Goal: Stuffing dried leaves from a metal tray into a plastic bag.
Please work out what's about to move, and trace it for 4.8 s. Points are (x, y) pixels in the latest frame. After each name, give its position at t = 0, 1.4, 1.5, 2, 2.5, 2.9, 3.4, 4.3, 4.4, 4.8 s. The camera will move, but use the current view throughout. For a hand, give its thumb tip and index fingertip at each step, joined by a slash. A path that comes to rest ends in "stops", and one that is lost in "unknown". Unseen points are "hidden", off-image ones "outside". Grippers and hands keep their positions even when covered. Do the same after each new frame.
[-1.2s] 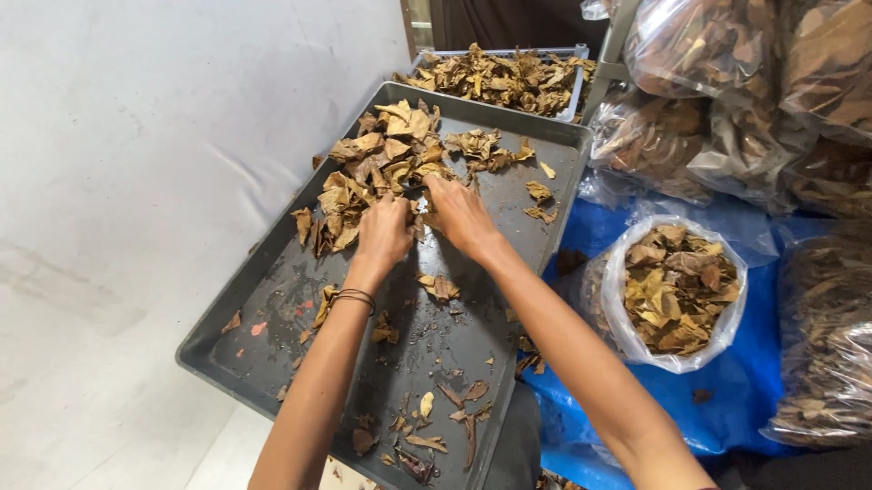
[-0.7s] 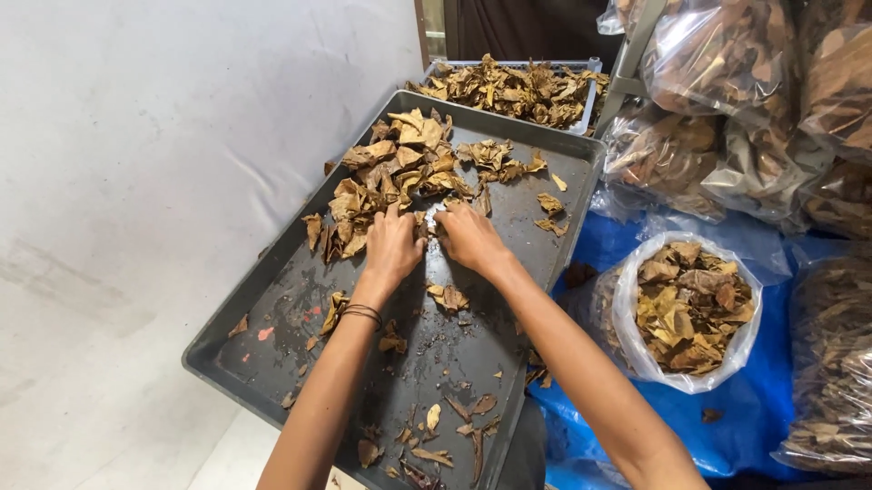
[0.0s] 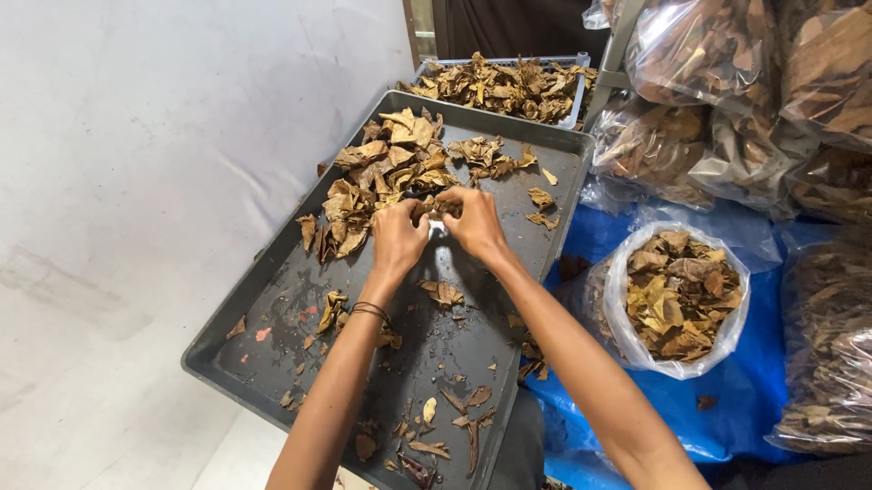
handful of dried leaves: (436, 208) (682, 242) (686, 244) (700, 257) (693, 269) (689, 276) (679, 290) (688, 290) (696, 283) hidden
left hand: (426, 219)/(425, 216) (666, 242)/(664, 240) (670, 246)/(670, 239) (665, 260)/(670, 249) (656, 263)/(663, 258) (657, 264)/(657, 269) (666, 271)/(660, 278) (666, 288)/(656, 283) (672, 286)/(657, 279) (689, 251)/(674, 257)
right hand: (447, 217)/(437, 199) (699, 253)/(700, 227) (704, 259)/(704, 231) (705, 277)/(703, 256) (705, 282)/(696, 263) (709, 284)/(697, 277) (695, 296)/(695, 290) (699, 292)/(691, 290) (706, 282)/(694, 280) (710, 249)/(702, 249)

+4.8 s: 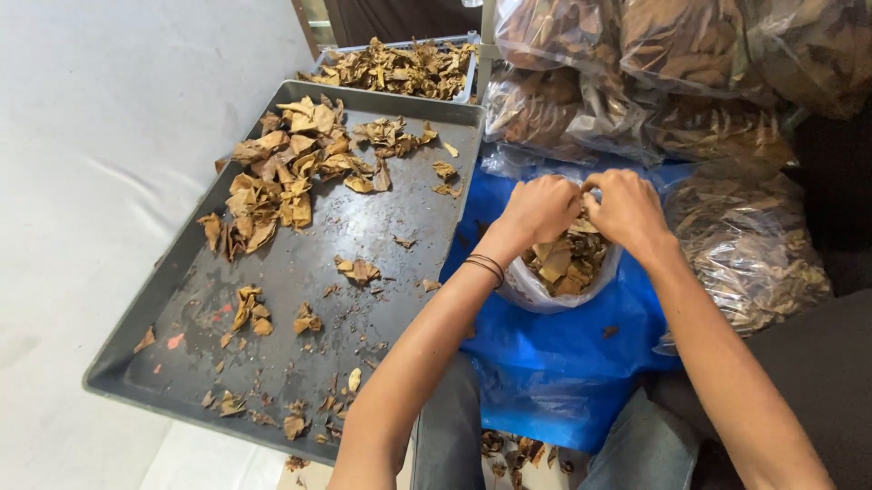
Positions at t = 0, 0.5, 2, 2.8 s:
small clump of tan dried leaf pieces: (357, 271) (357, 271) (329, 271) (334, 281)
left hand: (574, 199)/(565, 207) (468, 194)/(466, 186) (272, 321)/(242, 291) (242, 316)/(241, 288)
right hand: (592, 196)/(588, 197) (480, 194)/(474, 181) (327, 284)/(329, 269) (342, 283)/(330, 281)

